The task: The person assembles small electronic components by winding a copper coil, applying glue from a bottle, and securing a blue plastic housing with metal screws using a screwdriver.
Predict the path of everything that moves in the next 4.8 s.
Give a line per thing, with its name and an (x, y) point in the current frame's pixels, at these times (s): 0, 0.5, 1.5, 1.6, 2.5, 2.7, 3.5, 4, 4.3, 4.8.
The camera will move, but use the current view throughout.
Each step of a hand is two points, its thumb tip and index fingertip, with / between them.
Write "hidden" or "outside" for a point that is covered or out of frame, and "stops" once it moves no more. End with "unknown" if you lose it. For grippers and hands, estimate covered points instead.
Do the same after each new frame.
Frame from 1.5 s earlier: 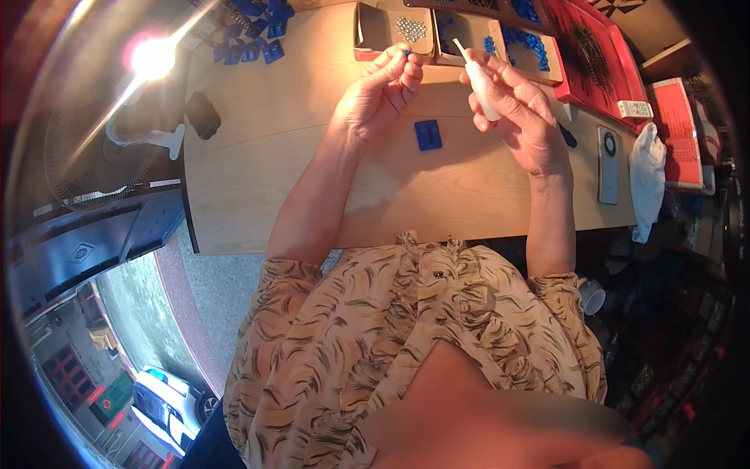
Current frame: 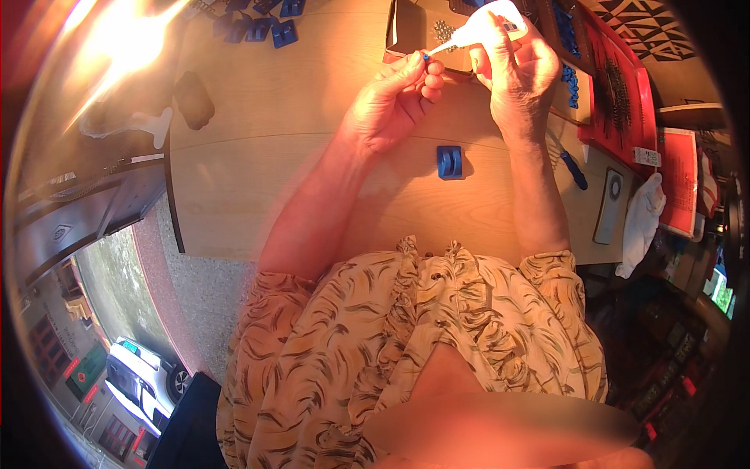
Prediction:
right hand: (492, 48)/(503, 33) (489, 20)/(483, 24) (477, 21)/(472, 15) (475, 15)/(466, 12) (486, 11)/(480, 11) (481, 16)/(474, 15) (478, 48)/(486, 27) (483, 23)/(480, 21) (479, 22)/(474, 22) (492, 12)/(482, 11)

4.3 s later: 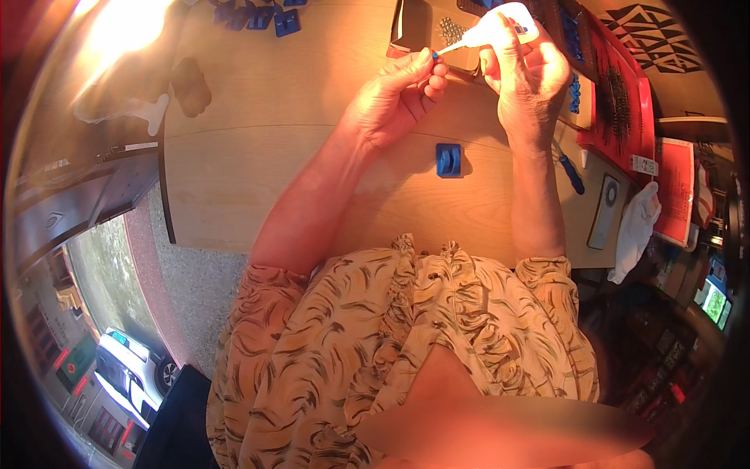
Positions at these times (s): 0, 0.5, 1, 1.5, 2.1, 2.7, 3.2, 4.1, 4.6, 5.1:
white glue bottle: (499, 27) (501, 27) (504, 29) (520, 29) (643, 154) (589, 135) (593, 144) stops
small blue plastic cap: (435, 55) (437, 58) (438, 59) (435, 64) (428, 63) (416, 53) (414, 51) (432, 63) (434, 68) (434, 69)
coiled metal wire with straight ends: hidden hidden hidden hidden (557, 166) (557, 166) (557, 166) (612, 82) (600, 63) (595, 62)
left hand: (423, 52)/(434, 63) (424, 54)/(436, 63) (424, 55)/(438, 65) (424, 60)/(437, 63) (417, 63)/(431, 63) (405, 51)/(417, 52) (404, 51)/(415, 52) (419, 58)/(431, 65) (421, 65)/(434, 69) (418, 63)/(435, 70)
right hand: (493, 24)/(487, 24) (505, 17)/(496, 15) (494, 25)/(487, 21) (541, 26)/(514, 32) (645, 142)/(634, 113) (579, 118)/(587, 112) (582, 144)/(602, 135) (574, 67)/(568, 45) (572, 57)/(561, 42) (564, 56)/(556, 43)

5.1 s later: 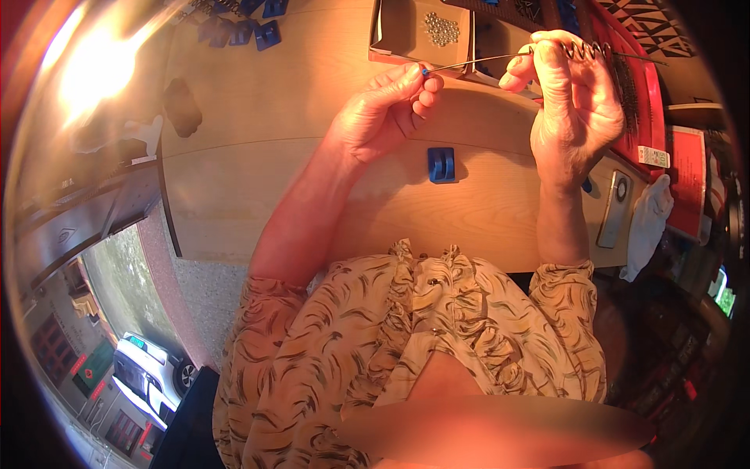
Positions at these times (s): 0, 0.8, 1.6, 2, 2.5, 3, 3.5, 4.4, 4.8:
small blue plastic cap: (425, 73) (433, 74) (437, 75) (436, 74) (498, 101) (492, 103) (493, 104) hidden hidden
coiled metal wire with straight ends: (573, 50) (558, 59) (560, 63) (557, 62) (572, 82) (542, 75) (546, 76) (541, 114) (535, 106)
left hand: (409, 68)/(427, 73) (418, 71)/(428, 77) (425, 68)/(434, 82) (425, 69)/(436, 82) (429, 66)/(436, 75) (437, 65)/(434, 65) (430, 60)/(444, 57) (428, 53)/(426, 53) (430, 52)/(428, 53)
right hand: (547, 48)/(539, 36) (522, 60)/(521, 41) (510, 61)/(515, 49) (506, 61)/(515, 47) (549, 85)/(545, 72) (526, 75)/(529, 75) (530, 78)/(532, 77) (554, 106)/(540, 88) (541, 100)/(533, 83)

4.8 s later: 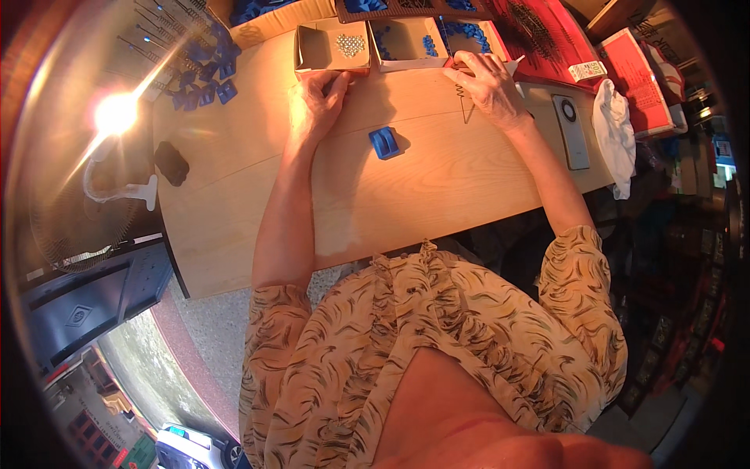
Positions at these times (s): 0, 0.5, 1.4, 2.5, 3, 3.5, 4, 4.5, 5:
small blue plastic cap: hidden hidden hidden (370, 37) (378, 44) (382, 42) (382, 40) (383, 53) (360, 86)
coiled metal wire with straight ends: (459, 86) (457, 81) (473, 55) (410, 108) (424, 117) (431, 114) (437, 106) outside outside
left hand: (347, 76)/(348, 78) (351, 71)/(350, 79) (382, 49)/(385, 62) (358, 36)/(368, 40) (367, 43)/(379, 46) (369, 44)/(380, 43) (371, 42)/(383, 42) (368, 59)/(381, 55) (344, 88)/(363, 80)
right hand: (463, 77)/(449, 66) (419, 131)/(417, 122) (461, 57)/(480, 54) (414, 102)/(403, 117) (426, 107)/(413, 121) (437, 102)/(422, 117) (443, 93)/(431, 75) outside (395, 0)/outside

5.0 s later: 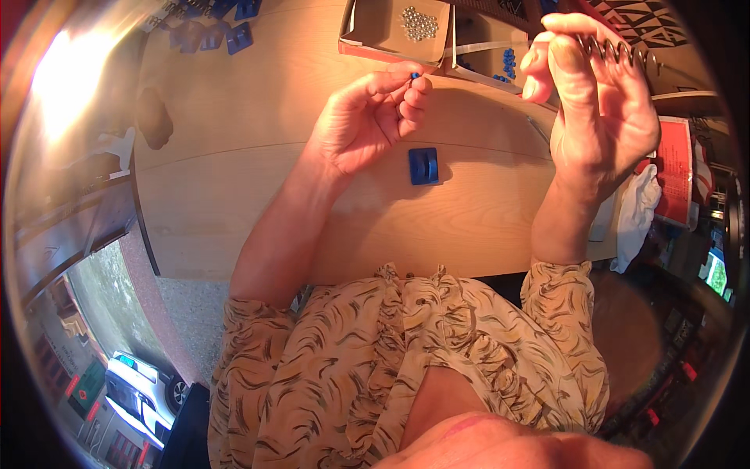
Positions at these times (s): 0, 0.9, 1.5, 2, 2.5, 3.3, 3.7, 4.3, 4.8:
white glue bottle: (600, 131) (600, 131) (600, 131) (600, 131) (600, 131) (600, 131) (585, 129) (556, 134) (519, 88)
small blue plastic cap: (415, 76) (420, 75) (429, 82) (428, 84) (432, 83) (422, 65) (430, 64) (435, 58) (445, 59)
coiled metal wire with straight ends: (609, 52) (592, 44) (578, 52) (558, 50) (614, 83) (523, 140) stops
left hand: (395, 71)/(419, 68) (400, 77)/(420, 70) (411, 81)/(426, 76) (414, 84)/(428, 80) (419, 84)/(431, 81) (413, 64)/(425, 57) (418, 64)/(429, 55) (425, 58)/(432, 54) (430, 57)/(441, 56)
right hand: (574, 48)/(560, 18) (547, 42)/(536, 24) (529, 47)/(523, 32) (503, 52)/(504, 36) (577, 67)/(579, 46) (542, 117)/(552, 116) (554, 105)/(574, 106) (529, 102)/(524, 80) (541, 73)/(524, 59)

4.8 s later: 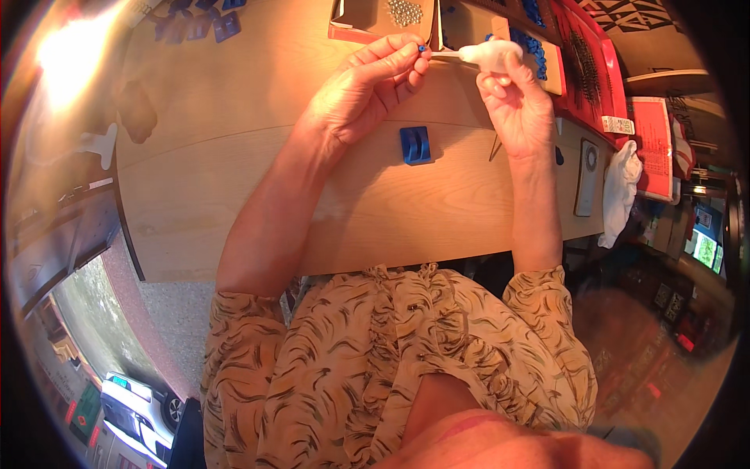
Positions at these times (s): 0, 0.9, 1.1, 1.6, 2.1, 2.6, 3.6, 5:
white glue bottle: (492, 55) (497, 36) (497, 36) (566, 81) (564, 99) (550, 98) (566, 112) hidden
small blue plastic cap: (422, 48) (423, 50) (421, 50) (413, 48) (397, 43) (398, 45) (421, 56) (435, 64)
coiled metal wire with straight ends: (497, 138) (497, 138) (497, 138) (497, 138) (497, 138) (497, 138) (609, 138) (584, 95)
left hand: (408, 46)/(418, 45) (412, 48)/(423, 47) (409, 47)/(420, 47) (406, 49)/(416, 50) (385, 44)/(396, 41) (384, 48)/(397, 42) (410, 54)/(420, 55) (422, 60)/(435, 59)
right hand: (516, 54)/(498, 44) (519, 28)/(499, 30) (515, 29)/(497, 31) (579, 92)/(559, 62) (559, 104)/(566, 99) (542, 100)/(552, 113) (579, 123)/(586, 103) (558, 84)/(550, 71)

